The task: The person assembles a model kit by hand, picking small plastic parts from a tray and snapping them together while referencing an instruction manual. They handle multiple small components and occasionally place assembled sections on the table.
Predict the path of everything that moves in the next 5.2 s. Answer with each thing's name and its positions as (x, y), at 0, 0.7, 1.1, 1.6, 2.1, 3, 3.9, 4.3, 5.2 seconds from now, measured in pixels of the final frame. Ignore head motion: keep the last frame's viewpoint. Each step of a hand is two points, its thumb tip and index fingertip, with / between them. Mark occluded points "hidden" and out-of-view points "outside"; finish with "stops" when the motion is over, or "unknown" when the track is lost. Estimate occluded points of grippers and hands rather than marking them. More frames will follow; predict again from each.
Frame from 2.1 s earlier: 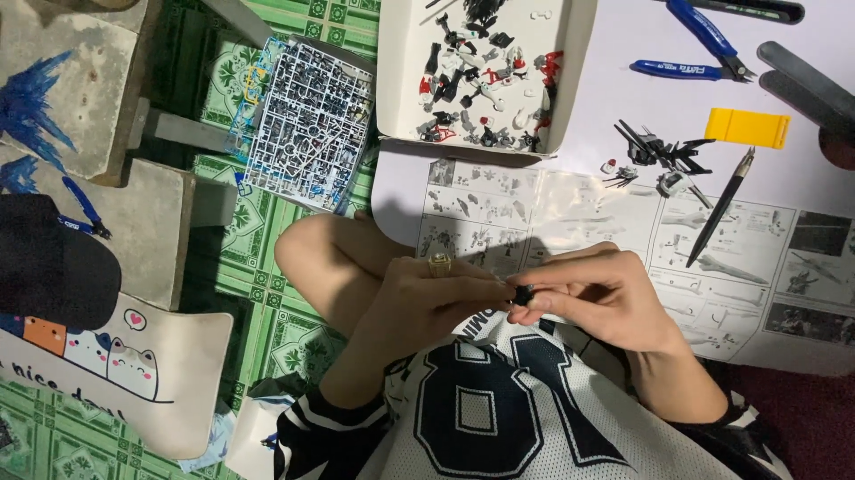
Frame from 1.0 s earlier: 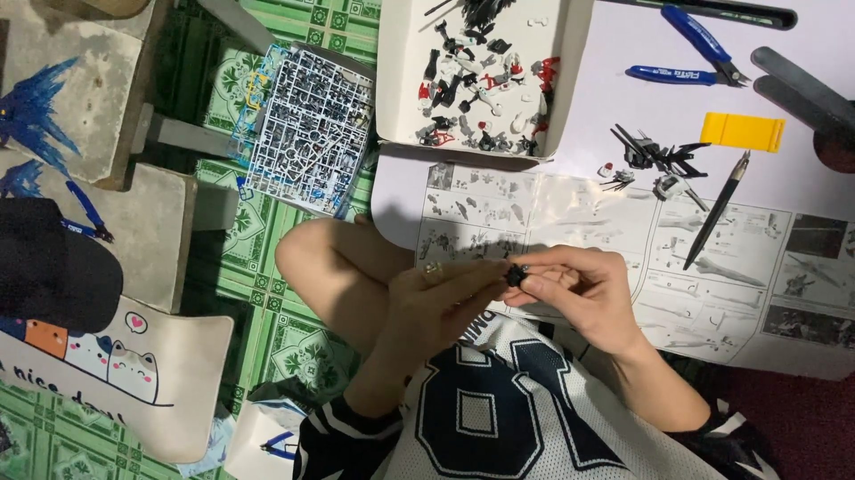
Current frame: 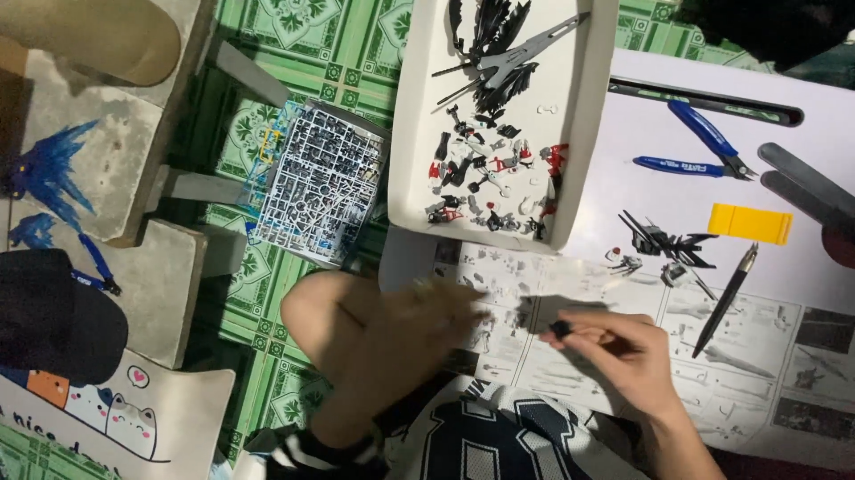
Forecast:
left hand: (451, 343)/(484, 304) (476, 178)/(486, 174) (532, 190)/(535, 192) (516, 209)/(516, 213) (499, 205)/(510, 205) (445, 197)/(437, 208) (447, 147)/(444, 156) (442, 147)/(460, 148) (418, 114)/(421, 121)
right hand: (567, 346)/(562, 318) (562, 333)/(559, 307) (561, 331)/(557, 304) (560, 332)/(557, 304) (560, 337)/(560, 307) (566, 333)/(564, 306) (572, 329)/(570, 301) (572, 325)/(569, 296) (563, 327)/(560, 298)

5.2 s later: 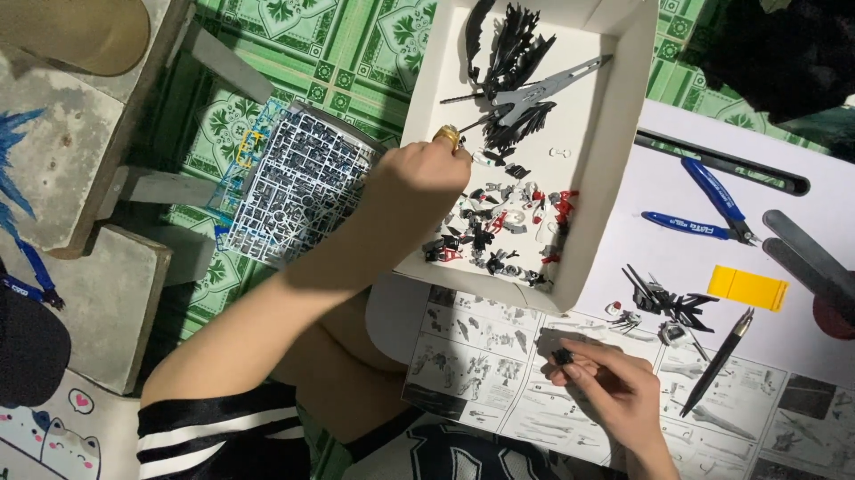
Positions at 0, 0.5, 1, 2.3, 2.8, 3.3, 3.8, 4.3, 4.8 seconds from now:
small black model subassembly: (561, 356) (561, 357) (561, 356) (573, 350) (584, 348) (600, 345) (591, 388) (597, 397) (589, 419)
tiny gray plastic part: hidden hidden hidden hidden hidden (469, 326) (575, 387) (587, 409) (584, 413)
left hand: (439, 145)/(440, 151) (484, 155)/(479, 166) (492, 147)/(512, 137) (492, 165)/(495, 166) (511, 155)/(513, 156) (528, 310)/(538, 298) (567, 389)/(576, 381) (583, 412)/(585, 407) (578, 419)/(584, 421)
right hand: (566, 372)/(565, 342) (565, 373)/(563, 344) (565, 372)/(562, 342) (582, 366)/(578, 337) (594, 356)/(589, 334) (607, 358)/(603, 334) (602, 403)/(599, 374) (602, 400)/(603, 375) (596, 421)/(596, 408)

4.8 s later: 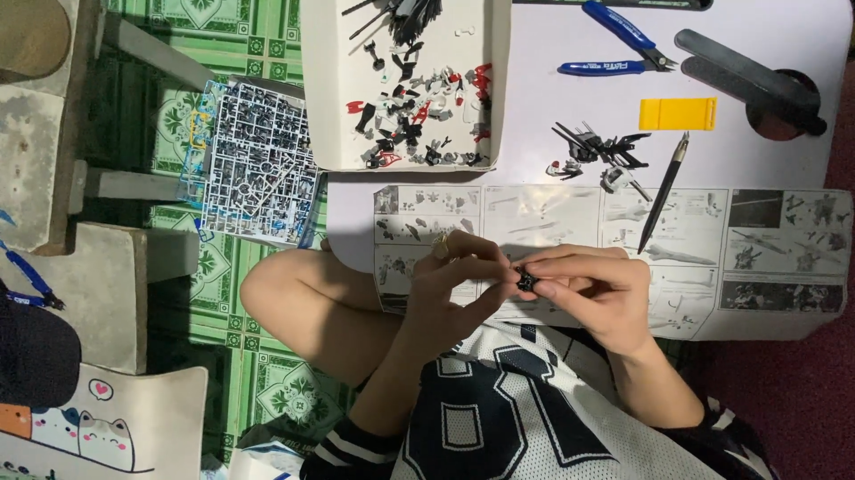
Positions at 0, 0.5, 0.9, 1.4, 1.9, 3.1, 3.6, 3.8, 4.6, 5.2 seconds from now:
small black model subassembly: (526, 281) (524, 286) (524, 288) (521, 292) (518, 289) (516, 277) (521, 276) (520, 278) (512, 272) (509, 267)
left hand: (513, 281)/(515, 277) (511, 286)/(513, 288) (509, 295)/(513, 294) (512, 301)/(516, 298) (517, 299)/(514, 279) (517, 283)/(510, 264) (514, 281)/(515, 266) (506, 281)/(513, 268) (503, 275)/(506, 259) (491, 272)/(498, 257)
right hand: (539, 287)/(534, 273) (537, 290)/(526, 280) (539, 289)/(528, 279) (529, 306)/(521, 283) (521, 302)/(508, 273) (525, 283)/(515, 262) (531, 278)/(521, 263) (528, 283)/(521, 267) (523, 273)/(514, 261) (517, 268)/(504, 258)

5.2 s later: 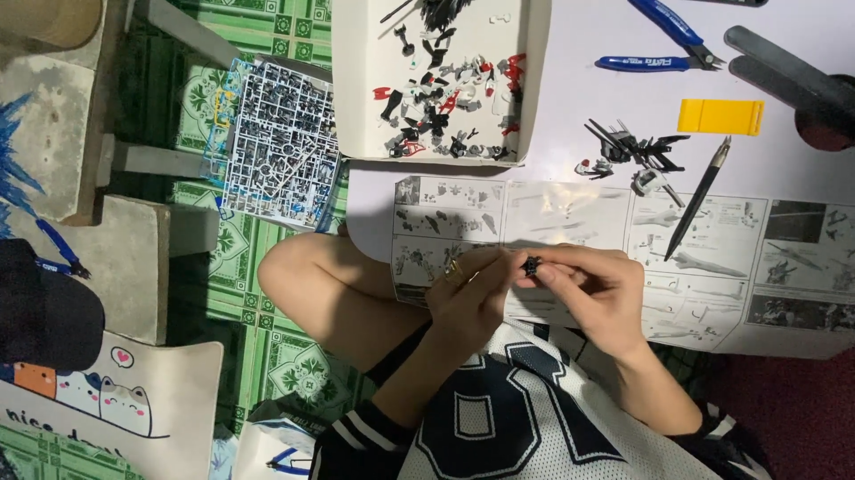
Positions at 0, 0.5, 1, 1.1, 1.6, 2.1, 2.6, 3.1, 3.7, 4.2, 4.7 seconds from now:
small black model subassembly: (530, 265) (524, 268) (526, 280) (527, 284) (531, 284) (524, 273) (511, 291) (493, 284) (489, 279) stops
left hand: (511, 271)/(520, 255) (512, 267)/(517, 252) (519, 280)/(521, 261) (517, 284)/(524, 267) (523, 285)/(532, 272) (522, 286)/(519, 267) (515, 301)/(504, 277) (489, 289)/(486, 279) (484, 287)/(481, 266) (486, 285)/(480, 262) (492, 285)/(483, 268)
right hand: (538, 267)/(526, 256) (535, 272)/(523, 255) (535, 284)/(527, 265) (533, 288)/(527, 269) (538, 283)/(531, 272) (538, 283)/(536, 263) (524, 296)/(520, 282) (507, 288)/(504, 278) stops

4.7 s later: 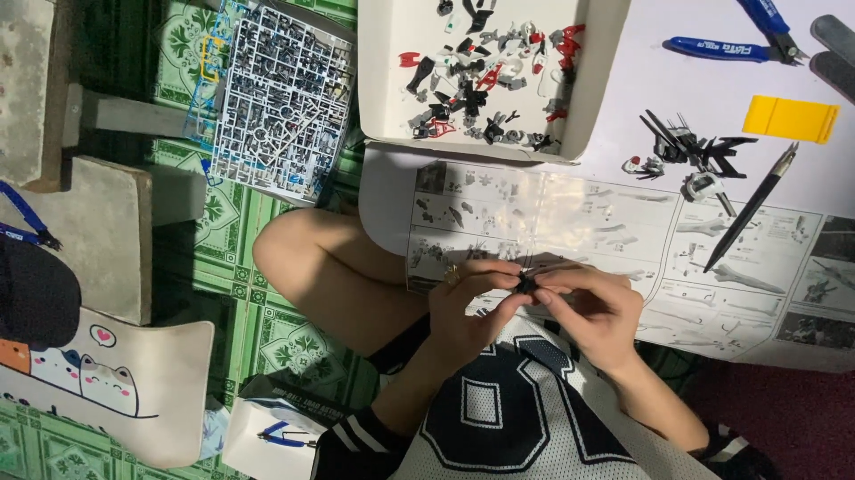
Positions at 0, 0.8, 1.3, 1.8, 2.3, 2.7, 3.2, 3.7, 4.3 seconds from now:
small black model subassembly: (525, 284) (540, 286) (610, 261) (638, 256) (609, 253) (579, 261) stops
small white connector piece: outside outside outside (566, 86) (564, 187) (563, 265) (558, 267) (549, 272) (525, 272)
left hand: (527, 293)/(523, 278) (539, 294)/(544, 281) (552, 66)/(562, 38) outside (536, 233)/(543, 218) (552, 272)/(557, 263) (547, 274)/(550, 257) (551, 278)/(551, 255) (520, 275)/(516, 257)
right hand: (537, 291)/(539, 285) (539, 296)/(542, 271) (624, 274)/(619, 246) (652, 275)/(644, 242) (625, 259)/(617, 241) (585, 272)/(591, 245) (584, 268)/(591, 250) (584, 271)/(589, 247) (589, 267)/(585, 246)

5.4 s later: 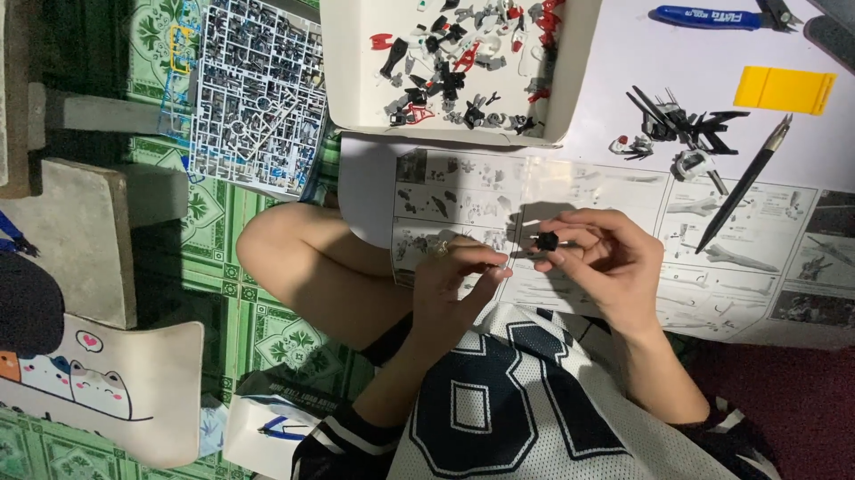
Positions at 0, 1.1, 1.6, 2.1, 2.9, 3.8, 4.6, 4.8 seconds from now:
small black model subassembly: (546, 241) (528, 258) (522, 252) (528, 237) (525, 244) (521, 248) stops
small white connector piece: (508, 264) (515, 261) (507, 252) (506, 239) hidden hidden hidden hidden
left hand: (503, 270)/(506, 257) (516, 265)/(516, 252) (512, 255)/(510, 245) (501, 254)/(496, 235) (528, 252)/(515, 217) (515, 265)/(516, 243) (527, 261)/(518, 237) (515, 264)/(509, 238)
right hand: (556, 256)/(567, 217) (537, 272)/(539, 244) (531, 266)/(531, 247) (538, 241)/(535, 232) (547, 251)/(543, 243) (533, 259)/(528, 242) (540, 256)/(528, 252) (534, 256)/(523, 254)

